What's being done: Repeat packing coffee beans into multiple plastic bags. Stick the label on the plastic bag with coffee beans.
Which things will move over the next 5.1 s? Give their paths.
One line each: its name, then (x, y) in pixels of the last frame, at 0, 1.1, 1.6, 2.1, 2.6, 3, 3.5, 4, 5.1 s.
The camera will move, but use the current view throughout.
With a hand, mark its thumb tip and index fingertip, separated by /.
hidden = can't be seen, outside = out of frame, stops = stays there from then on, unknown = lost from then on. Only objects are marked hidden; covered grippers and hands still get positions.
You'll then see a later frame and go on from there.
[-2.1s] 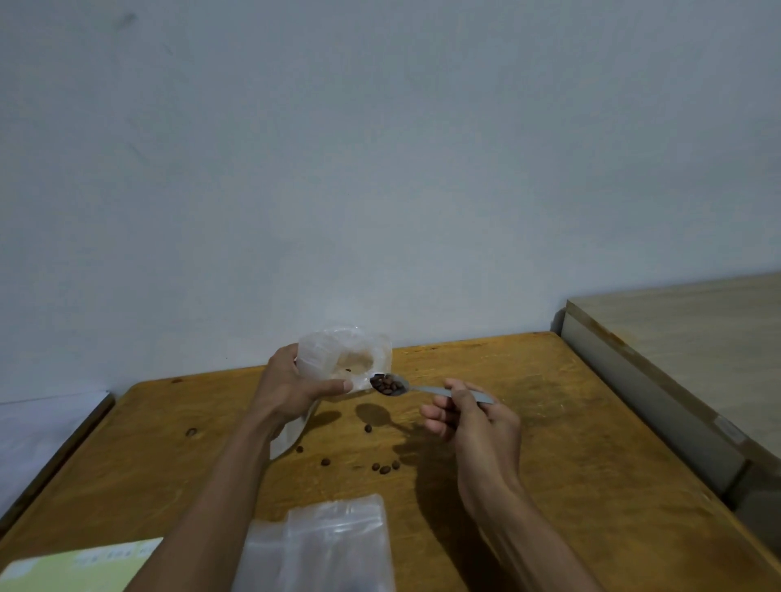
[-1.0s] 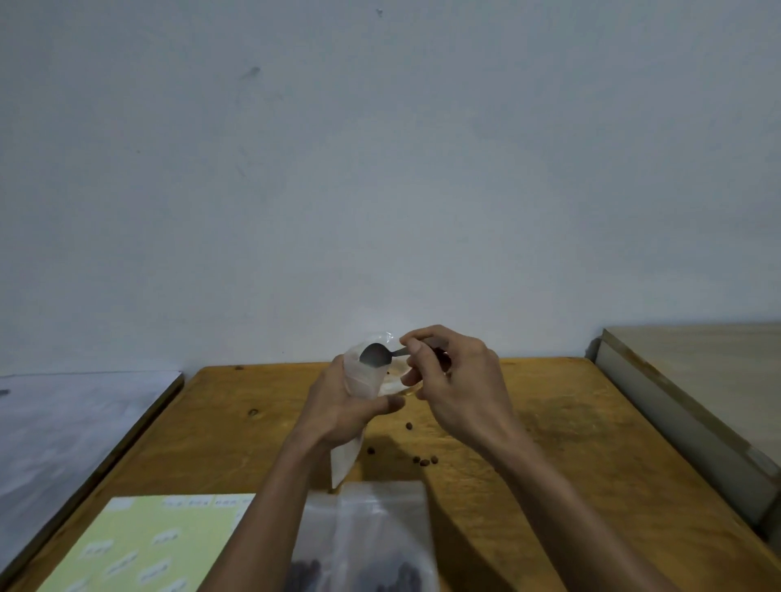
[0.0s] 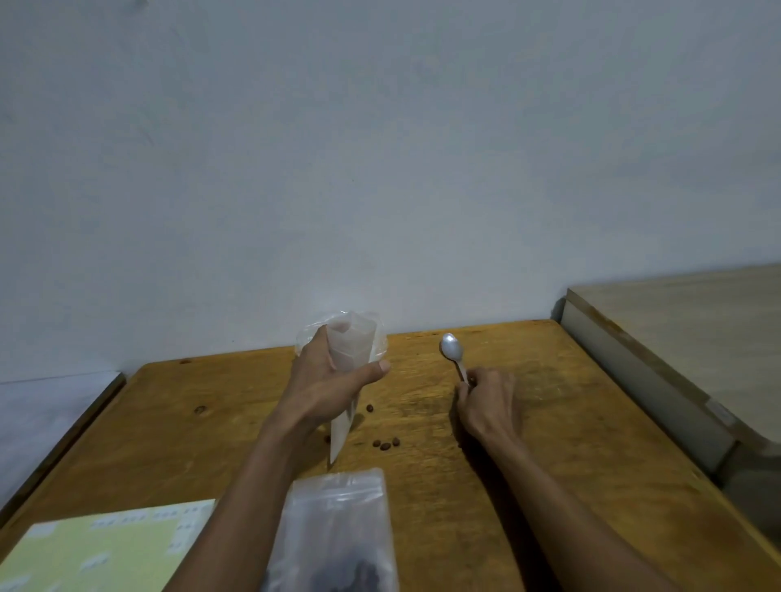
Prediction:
zip pouch of coffee beans: (347, 388) (213, 552) outside outside outside (54, 569) (45, 575) (86, 486) (169, 391)
small white label: hidden hidden hidden outside (45, 571) (1, 544) (18, 530) (65, 447) (166, 376)
left hand: (388, 364)/(348, 322) (194, 481)/(207, 473) outside outside outside outside/(2, 506) (21, 539)/outside (78, 486)/(7, 463) (155, 408)/(142, 389)
right hand: (459, 382)/(458, 389) (201, 489)/(218, 485) outside (79, 583)/(108, 578) (38, 560)/(67, 574) outside/(28, 523) outside/(63, 503) (105, 498)/(106, 466) (180, 404)/(200, 379)

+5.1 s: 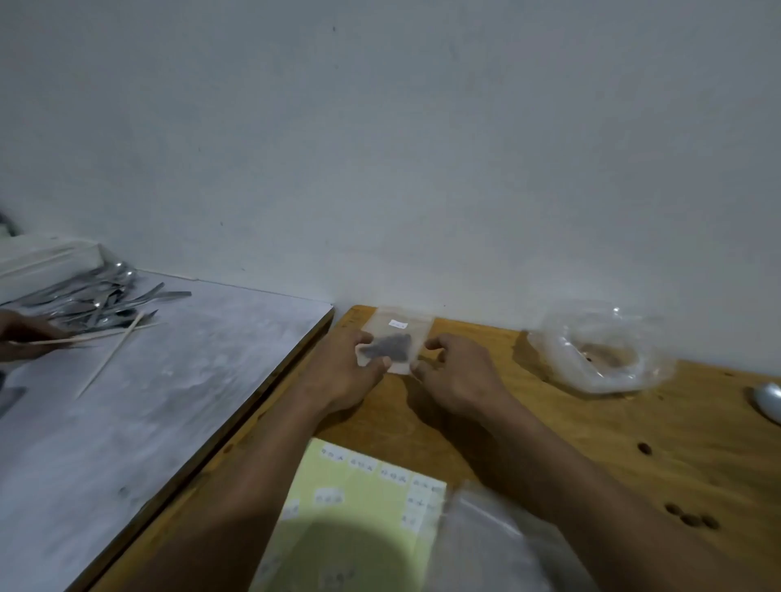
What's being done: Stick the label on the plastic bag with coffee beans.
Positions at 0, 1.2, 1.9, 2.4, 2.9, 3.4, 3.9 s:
zip pouch of coffee beans: (488, 552) (434, 487) (269, 441) (297, 454) (354, 476) (350, 436) (452, 348)
small white label: hidden hidden (335, 577) (327, 444) (358, 409) (349, 372) (464, 319)
left hand: (388, 356)/(372, 330) (416, 416)/(410, 426) (228, 382)/(246, 390) (258, 381)/(279, 398) (353, 411)/(349, 395) (344, 367)/(331, 360) (455, 364)/(440, 330)
right hand: (409, 360)/(425, 339) (472, 410)/(484, 377) (335, 577)/(360, 586) (350, 443)/(359, 465) (364, 409)/(371, 426) (384, 447)/(388, 426) (466, 359)/(476, 341)

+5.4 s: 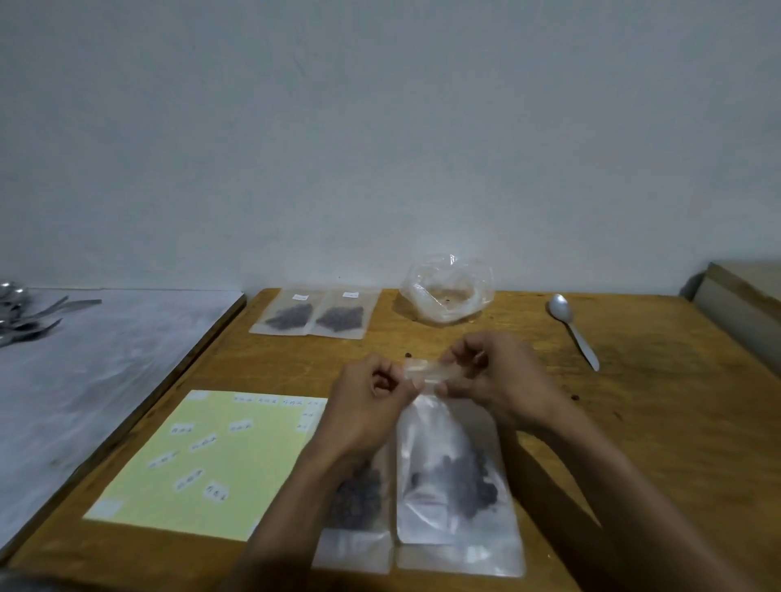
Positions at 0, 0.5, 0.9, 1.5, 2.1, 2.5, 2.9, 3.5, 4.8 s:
zip pouch of coffee beans: (447, 454) (322, 396) (159, 405) (134, 408) (247, 396) (254, 404) (269, 377) (306, 304) (310, 308)
zip pouch of coffee beans: (359, 500) (359, 500) (359, 500) (359, 500) (359, 500) (359, 500) (359, 500) hidden (346, 490)
small white label: (239, 425) (235, 425) (232, 426) (227, 427) (235, 360) (254, 360) (272, 337) (312, 276) (320, 292)
left hand: (419, 382)/(405, 389) (296, 337)/(314, 340) (116, 350)/(136, 356) (93, 353)/(116, 356) (225, 342)/(241, 341) (254, 357)/(244, 345) (268, 339)/(259, 320) (303, 319)/(287, 294) (375, 420)/(361, 401)
right hand: (435, 391)/(441, 362) (352, 329)/(354, 323) (257, 411)/(264, 427) (242, 409)/(254, 416) (246, 347)/(257, 353) (257, 361)/(262, 358) (276, 339)/(299, 324) (317, 291)/(342, 274) (368, 420)/(378, 394)

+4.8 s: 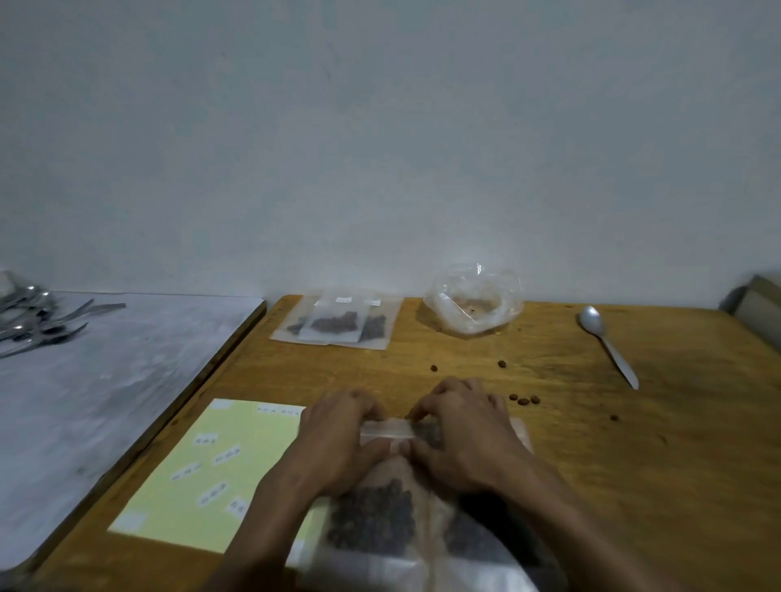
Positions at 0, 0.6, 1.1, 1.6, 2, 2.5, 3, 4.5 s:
zip pouch of coffee beans: (372, 510) (361, 432) (283, 369) (179, 381) (175, 385) (211, 396) (270, 398) (338, 311)
small white label: (212, 493) (212, 493) (212, 493) (212, 493) (207, 496) (220, 391) (275, 352) (344, 291)
left hand: (403, 437)/(388, 415) (341, 352)/(332, 344) (242, 308)/(244, 314) (122, 327)/(143, 342) (120, 334)/(142, 346) (171, 340)/(189, 359) (269, 346)/(266, 338) (332, 305)/(317, 289)
right hand: (397, 437)/(405, 409) (385, 351)/(389, 336) (348, 331)/(337, 352) (258, 458)/(259, 458) (206, 474)/(217, 481) (224, 385)/(236, 374) (271, 343)/(284, 337) (344, 303)/(357, 289)

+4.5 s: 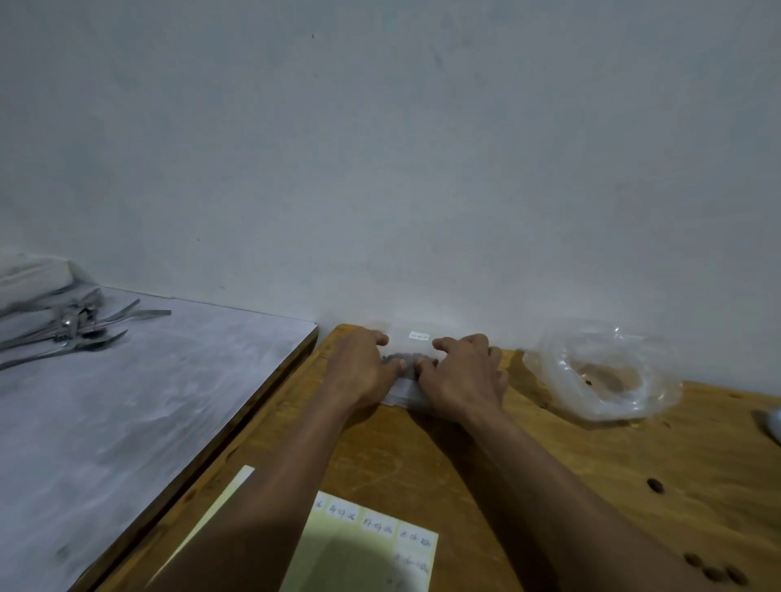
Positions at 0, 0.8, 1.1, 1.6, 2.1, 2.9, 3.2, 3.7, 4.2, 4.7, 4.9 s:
zip pouch of coffee beans: outside outside outside outside (334, 539) (167, 525) (181, 523) (237, 537) (338, 561) (333, 560) (326, 529)
small white label: outside outside outside outside outside hidden hidden (304, 557) (340, 455) (338, 453) (331, 437)
left hand: (405, 356)/(386, 330) outside/(580, 516) outside/(607, 588) (605, 571)/(578, 531) (296, 380)/(305, 388) (139, 407)/(149, 411) (153, 409)/(162, 415) (216, 423)/(224, 437) (320, 422)/(337, 417) (321, 449)/(319, 418) (310, 436)/(302, 419)
right hand: (420, 354)/(436, 335) outside/(662, 541) outside (690, 551)/(680, 538) (439, 468)/(434, 466) outside outside (305, 544)/(293, 551) (344, 452)/(364, 406) (345, 449)/(400, 420) (351, 474)/(376, 461)

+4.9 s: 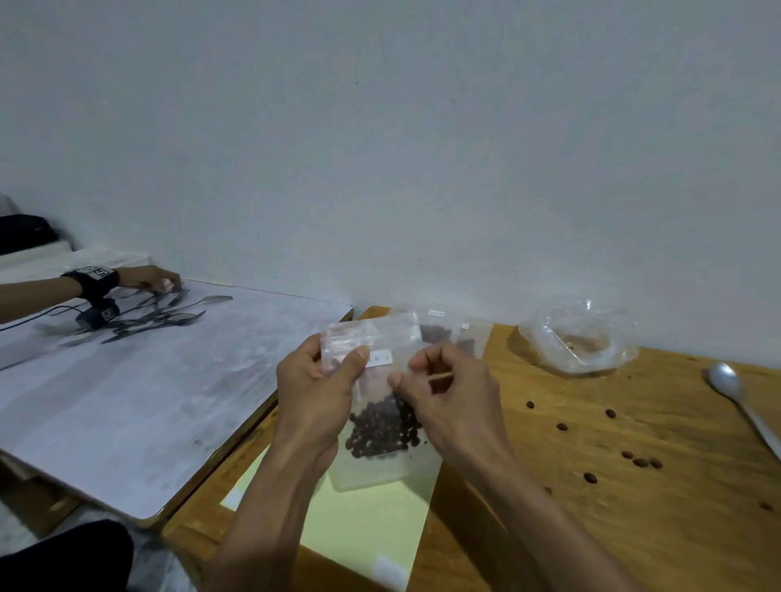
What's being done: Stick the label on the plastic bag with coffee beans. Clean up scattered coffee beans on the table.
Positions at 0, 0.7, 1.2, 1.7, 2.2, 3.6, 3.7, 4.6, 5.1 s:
zip pouch of coffee beans: (379, 400) (431, 313) (430, 324) stops
small white label: (378, 358) (442, 287) (440, 302) (442, 308) stops
left hand: (366, 354)/(361, 345) (429, 318)/(408, 293) (429, 321)/(414, 302) (514, 414)/(501, 388) (522, 424)/(506, 400) (530, 417)/(513, 394) (529, 417)/(511, 394) (529, 419)/(511, 394) (570, 418)/(549, 393)
right hand: (394, 372)/(409, 365) (431, 311)/(450, 297) (436, 320)/(452, 308) (571, 390)/(571, 380) (534, 391)/(535, 398) (594, 392)/(578, 404) (621, 403)/(601, 405) (543, 482)/(542, 483) (676, 435)/(658, 436)

